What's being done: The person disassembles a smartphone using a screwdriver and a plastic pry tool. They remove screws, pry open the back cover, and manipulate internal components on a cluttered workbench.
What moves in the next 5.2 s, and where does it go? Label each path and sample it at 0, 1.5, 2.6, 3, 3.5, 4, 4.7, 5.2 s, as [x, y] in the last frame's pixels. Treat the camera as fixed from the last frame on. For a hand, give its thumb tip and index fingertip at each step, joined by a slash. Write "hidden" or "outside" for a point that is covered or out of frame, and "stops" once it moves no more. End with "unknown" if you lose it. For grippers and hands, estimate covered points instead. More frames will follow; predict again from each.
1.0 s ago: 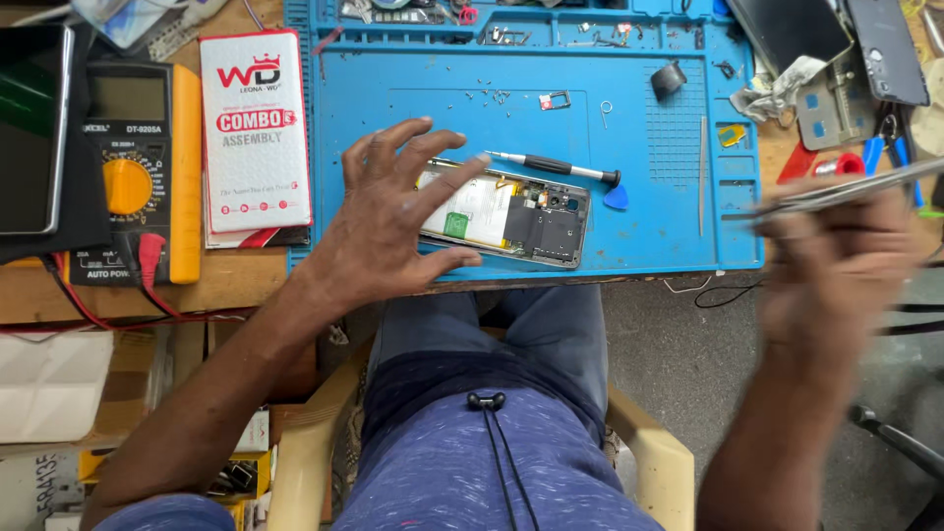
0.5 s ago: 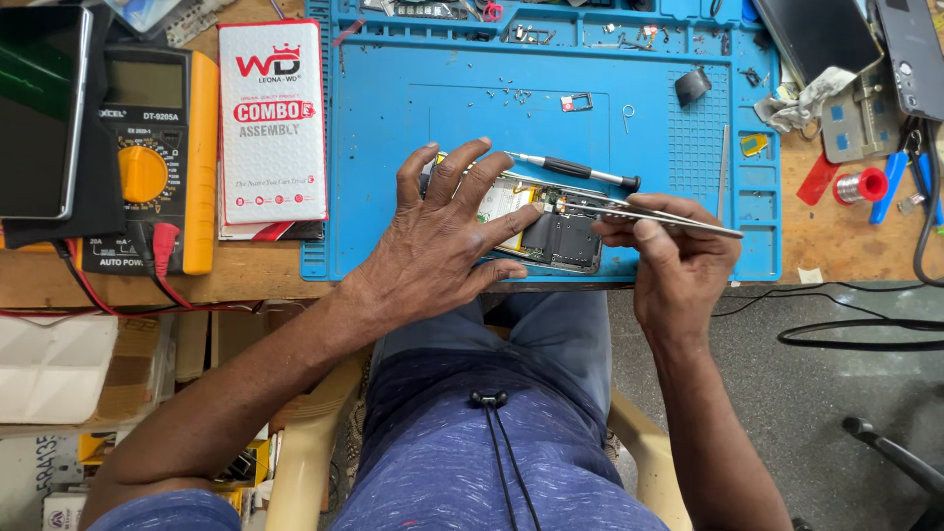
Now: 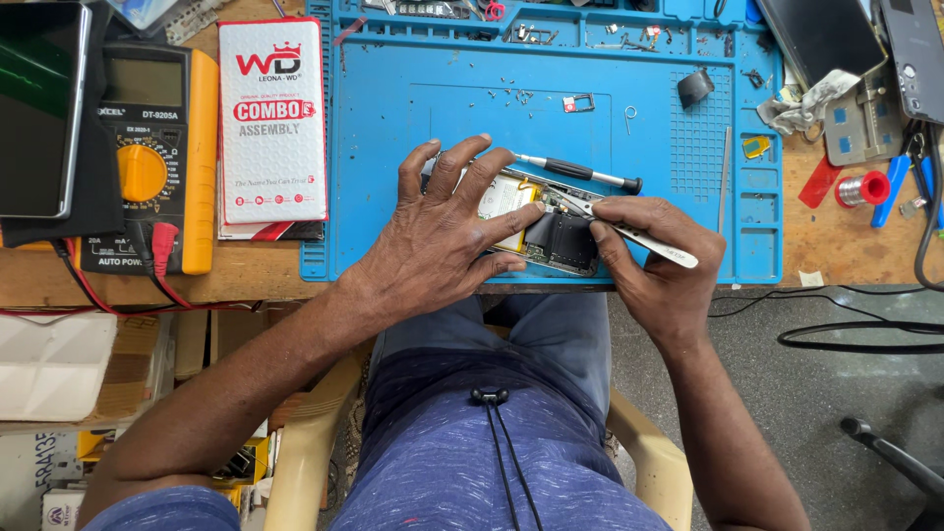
metal tweezers: [627, 232] [615, 240] [752, 208] [798, 223] [764, 226] [758, 213] [799, 215] [830, 216]
opened smartphone with exposed battery: [504, 215] [504, 215] [518, 220] [496, 219] [496, 219] [496, 219] [506, 162] [359, 129]
phone mid-frame with black cover: [538, 224] [538, 224] [552, 228] outside outside outside stops
black and silver precision screwdriver: [575, 171] [575, 171] [575, 171] [575, 171] [575, 171] [575, 171] [575, 171] [619, 136]
left hand: [525, 271]/[537, 210] [517, 273]/[534, 215] [508, 268]/[516, 158] outside outside unknown
right hand: [597, 226]/[601, 208] [590, 243]/[582, 217] [747, 213]/[743, 182] [757, 192]/[756, 161] [717, 195]/[721, 165] [750, 204]/[732, 175] [776, 157]/[783, 156] [639, 166]/[619, 130]

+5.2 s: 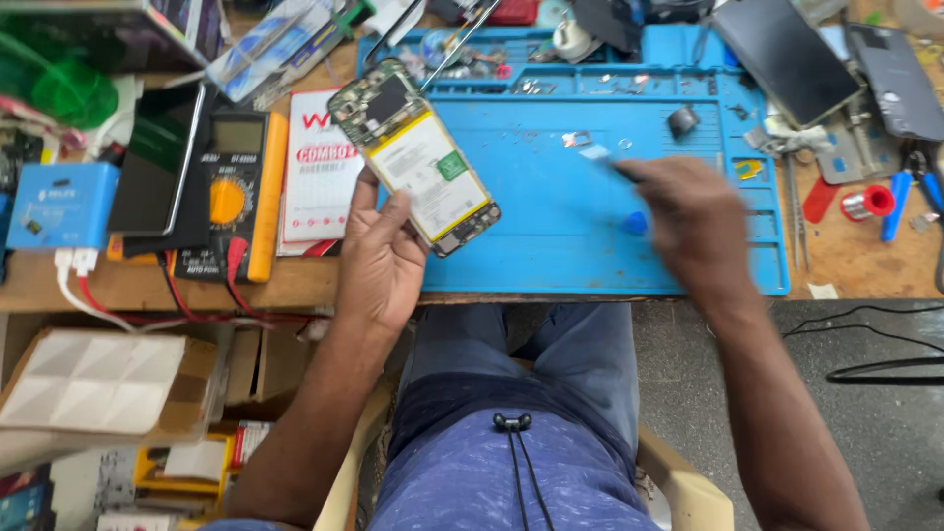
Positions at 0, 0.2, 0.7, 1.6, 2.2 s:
opened smartphone with exposed battery: [415, 158] [400, 169] [341, 178] [351, 181] [353, 188]
black and silver precision screwdriver: [622, 167] [693, 176] [703, 186] [703, 186] hidden
left hand: [403, 189]/[390, 146] [391, 204]/[376, 160] [338, 222]/[319, 177] [350, 230]/[331, 182] [352, 237]/[331, 191]
right hand: [647, 196]/[625, 165] [698, 196]/[700, 170] [497, 236]/[491, 153] [540, 211]/[532, 123] [604, 149]/[595, 113]

